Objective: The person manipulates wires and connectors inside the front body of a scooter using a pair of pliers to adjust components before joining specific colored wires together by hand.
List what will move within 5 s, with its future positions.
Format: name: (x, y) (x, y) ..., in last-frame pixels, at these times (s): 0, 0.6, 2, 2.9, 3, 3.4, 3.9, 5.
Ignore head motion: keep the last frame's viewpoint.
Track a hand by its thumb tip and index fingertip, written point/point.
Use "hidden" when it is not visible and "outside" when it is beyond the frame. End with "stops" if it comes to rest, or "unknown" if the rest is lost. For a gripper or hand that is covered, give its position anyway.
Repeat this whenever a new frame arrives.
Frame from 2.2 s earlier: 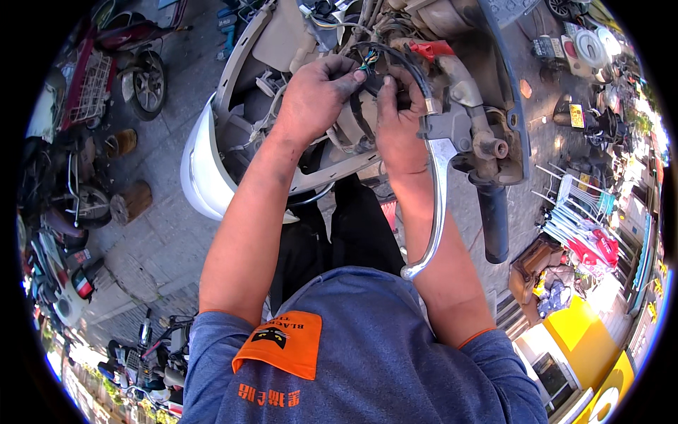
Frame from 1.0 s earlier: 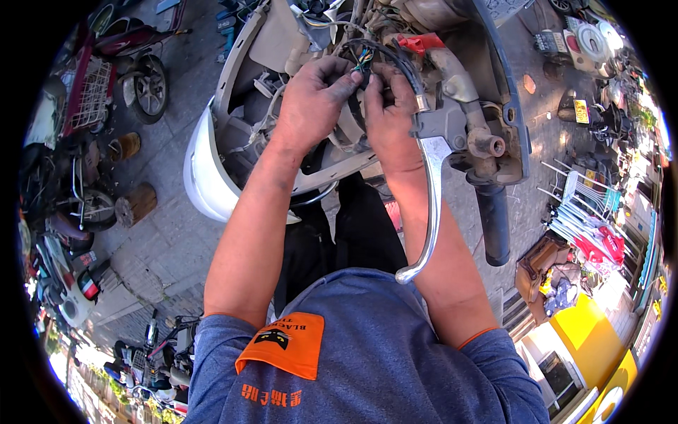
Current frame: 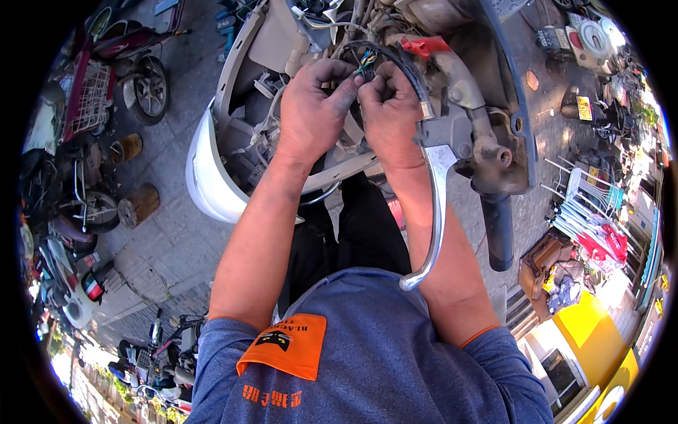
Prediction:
left hand: (355, 82)/(349, 75) (359, 86)/(357, 77) (362, 87)/(358, 82) (363, 85)/(360, 80) (361, 84)/(359, 80) (356, 76)/(356, 77) (358, 79)/(348, 69) (359, 68)/(361, 73)

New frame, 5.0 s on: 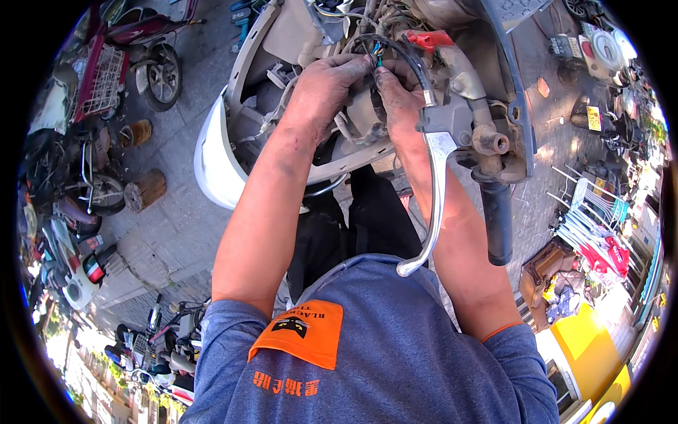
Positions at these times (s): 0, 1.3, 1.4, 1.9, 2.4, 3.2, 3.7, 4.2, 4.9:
left hand: (369, 61)/(372, 67) (374, 73)/(375, 74) (372, 70)/(375, 69) (366, 68)/(373, 68) (364, 69)/(369, 69) (365, 70)/(371, 70) (371, 81)/(370, 72) (377, 95)/(362, 77) (357, 76)/(356, 79)
right hand: (378, 72)/(377, 64) (383, 57)/(378, 59) (386, 57)/(378, 59) (371, 76)/(377, 70) (379, 75)/(378, 74) (386, 78)/(385, 74) (383, 80)/(381, 78) (386, 86)/(385, 82) (365, 96)/(371, 77)

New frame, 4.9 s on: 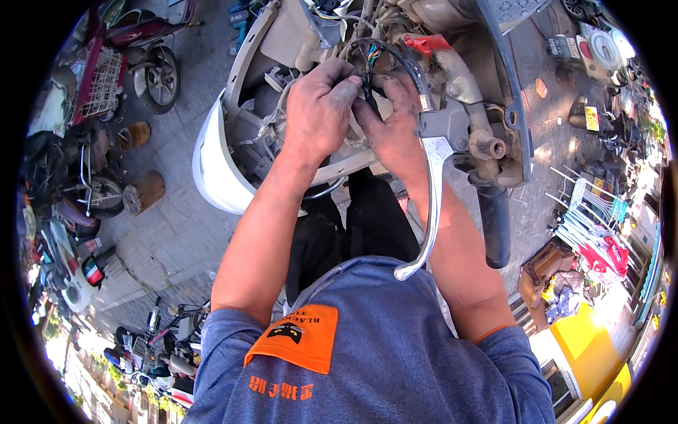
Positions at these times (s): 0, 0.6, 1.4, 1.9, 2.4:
left hand: (354, 79)/(353, 83) (354, 90)/(357, 96) (367, 112)/(362, 105) (368, 115)/(361, 112) (370, 108)/(360, 112)
right hand: (362, 100)/(368, 80) (372, 90)/(372, 82) (371, 88)/(371, 85) (370, 99)/(374, 84) (367, 87)/(367, 96)

